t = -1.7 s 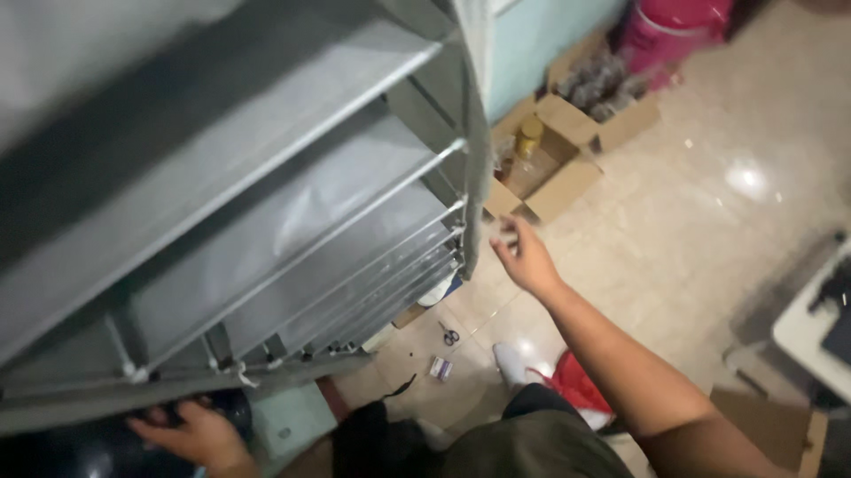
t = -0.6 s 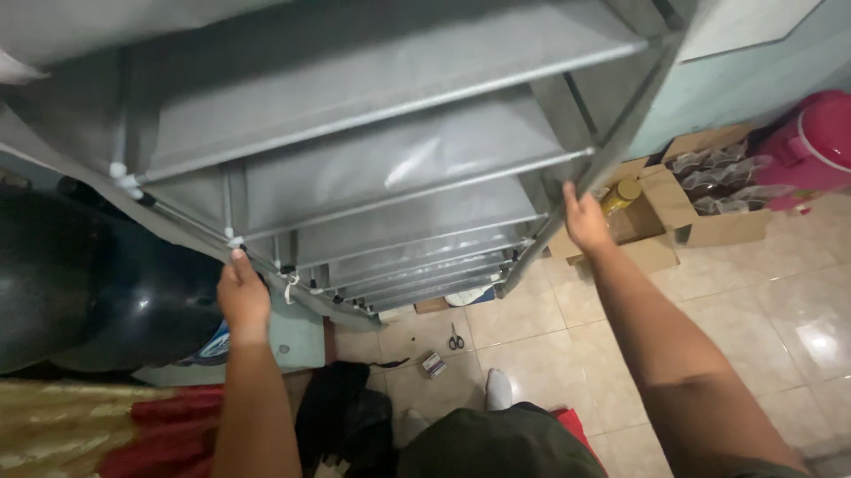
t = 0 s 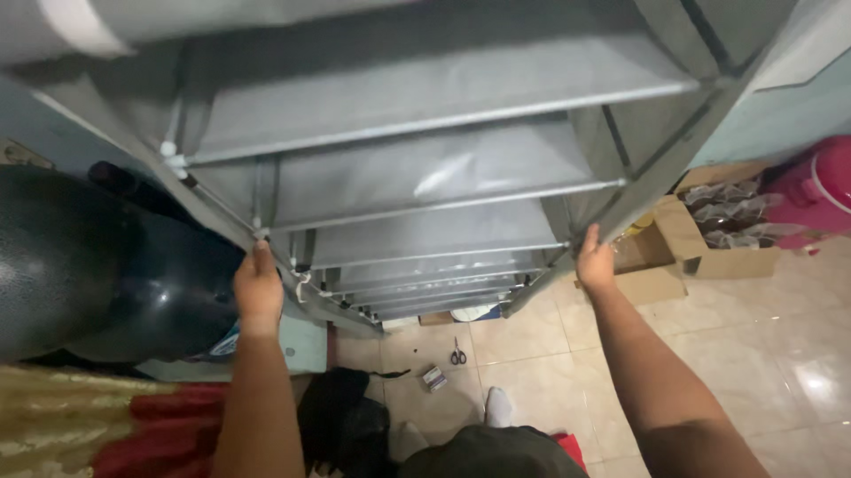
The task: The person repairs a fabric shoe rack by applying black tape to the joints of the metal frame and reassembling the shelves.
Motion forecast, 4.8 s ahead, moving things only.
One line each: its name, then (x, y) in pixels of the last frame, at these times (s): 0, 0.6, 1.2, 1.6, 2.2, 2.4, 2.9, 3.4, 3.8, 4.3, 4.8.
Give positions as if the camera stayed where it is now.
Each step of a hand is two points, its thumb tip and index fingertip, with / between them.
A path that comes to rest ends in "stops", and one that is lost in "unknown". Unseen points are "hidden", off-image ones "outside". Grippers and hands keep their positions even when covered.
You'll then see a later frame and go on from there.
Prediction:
grey fabric shoe rack: (415, 166) (414, 170) (411, 175) (425, 168) (431, 170) (433, 171) (437, 174) (425, 172) (443, 169) (434, 180) (429, 190)
roll of black tape: hidden hidden hidden hidden (296, 271) (268, 270) (238, 277) (223, 266) hidden hidden hidden
left hand: (262, 242)/(269, 248) (264, 225)/(274, 248) (264, 235)/(276, 245) (287, 252)/(297, 259) (305, 257)/(293, 256) (282, 252)/(258, 243) (243, 256)/(210, 245) (240, 241)/(224, 248) (260, 245)/(251, 254) (245, 250)/(234, 252) (253, 257)/(252, 266)
right hand: (591, 224)/(587, 239) (594, 201)/(602, 206) (590, 206)/(588, 211) (590, 203)/(580, 223) (604, 204)/(591, 215) (593, 220)/(587, 230) (651, 197)/(682, 178) (666, 181)/(691, 160) (654, 161)/(669, 149) (657, 182)/(654, 162) (665, 150)/(649, 157)

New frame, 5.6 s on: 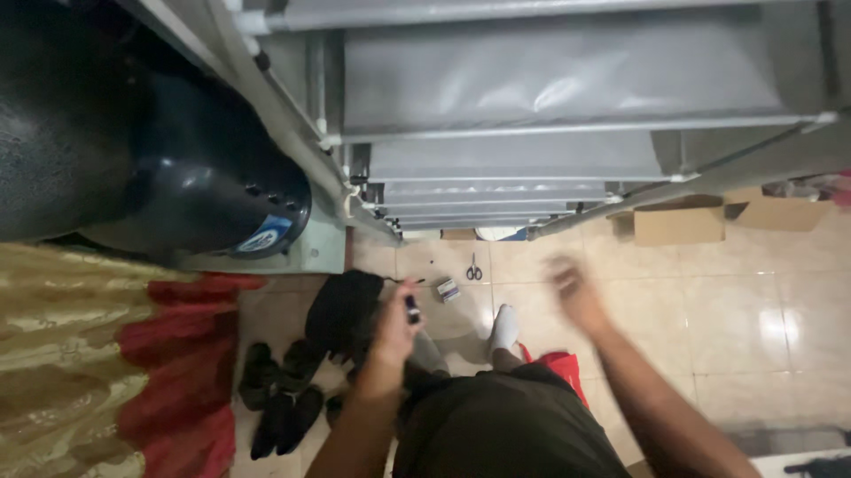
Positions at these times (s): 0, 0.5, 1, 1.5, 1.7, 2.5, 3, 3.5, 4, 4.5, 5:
grey fabric shoe rack: (519, 113) (519, 113) (519, 113) (519, 113) (519, 113) (519, 113) (519, 113) (519, 113) (519, 113) (519, 113) (481, 163)
roll of black tape: (412, 309) (443, 337) (482, 299) (452, 257) (452, 259) hidden hidden hidden hidden hidden (560, 262)
left hand: (408, 287)/(411, 287) (415, 329)/(417, 323) (397, 281)/(394, 276) (400, 238)/(394, 235) (403, 236)/(396, 234) (400, 245)/(398, 239) (399, 244)/(397, 240) (398, 246)/(396, 242) (397, 249)/(392, 237) (403, 243)/(400, 235) (397, 237)/(394, 235)
right hand: (562, 274)/(558, 253) (441, 356)/(448, 350) (480, 313)/(481, 304) (448, 264)/(454, 248) (449, 265)/(454, 257) (412, 249)/(404, 234) (409, 245)/(404, 239) (404, 246)/(404, 241) (407, 247)/(407, 240) (481, 254)/(486, 246) (566, 239)/(574, 241)

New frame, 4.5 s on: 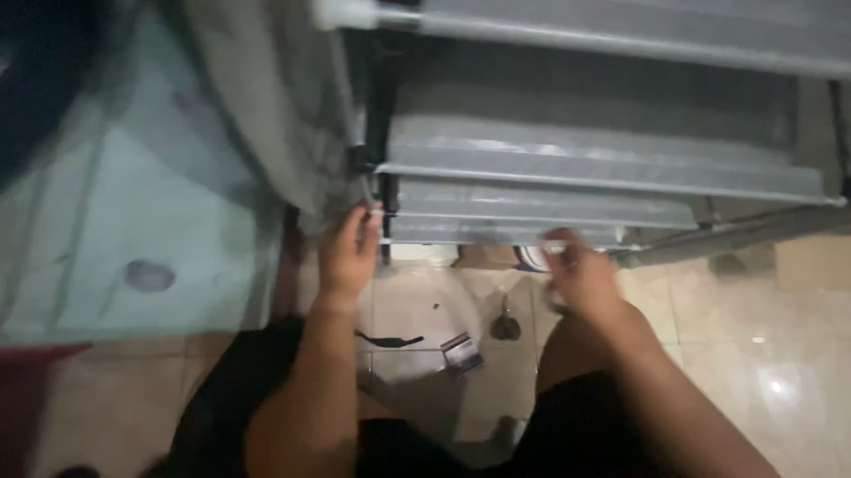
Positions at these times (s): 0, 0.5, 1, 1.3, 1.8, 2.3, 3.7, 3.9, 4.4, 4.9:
grey fabric shoe rack: (545, 126) (498, 148) (501, 175) (487, 158) (492, 117) (523, 100) (578, 44) (606, 20) outside outside
left hand: (378, 218)/(371, 204) (364, 218)/(359, 219) (372, 222)/(358, 223) (386, 226)/(357, 216) (395, 193)/(381, 182) (441, 159)/(413, 135) (397, 123)/(370, 86) (401, 55)/outside outside outside
right hand: (542, 251)/(549, 237) (663, 243)/(671, 250) (661, 249)/(660, 246) (672, 250)/(670, 243) (781, 225)/(782, 228) (819, 213)/(819, 216) outside outside outside outside

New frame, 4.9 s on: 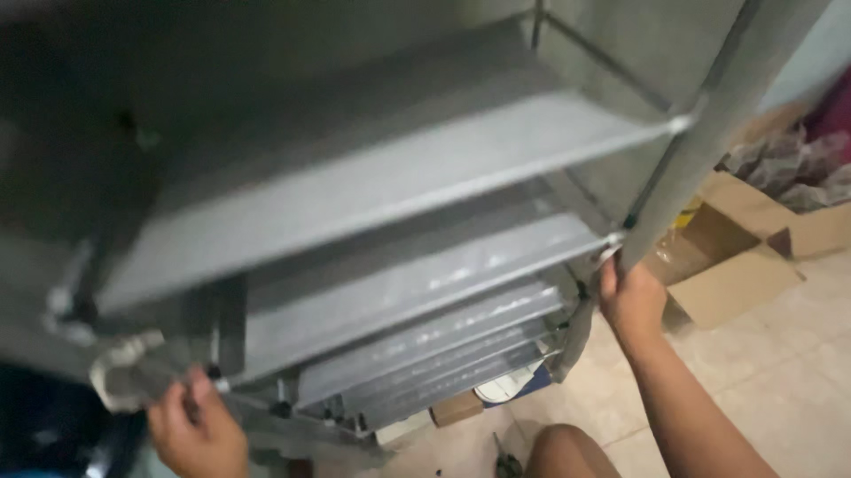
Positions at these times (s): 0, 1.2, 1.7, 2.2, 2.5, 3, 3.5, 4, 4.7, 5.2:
grey fabric shoe rack: (386, 219) (508, 308) (508, 308) (508, 308) (508, 308) (508, 308) (508, 308) (508, 308) hidden hidden
black-handled scissors: (505, 461) (505, 461) (505, 461) (583, 417) (619, 475) outside outside hidden hidden hidden
small white and blue tape box: outside outside outside outside (555, 473) outside outside hidden hidden hidden
left hand: (206, 385)/(192, 385) outside (550, 464)/(530, 468) (620, 464)/(566, 454) (621, 463)/(568, 442) outside/(808, 463) unknown
right hand: (607, 262)/(615, 257) outside outside (651, 408)/(666, 388) (679, 445)/(698, 444) outside unknown

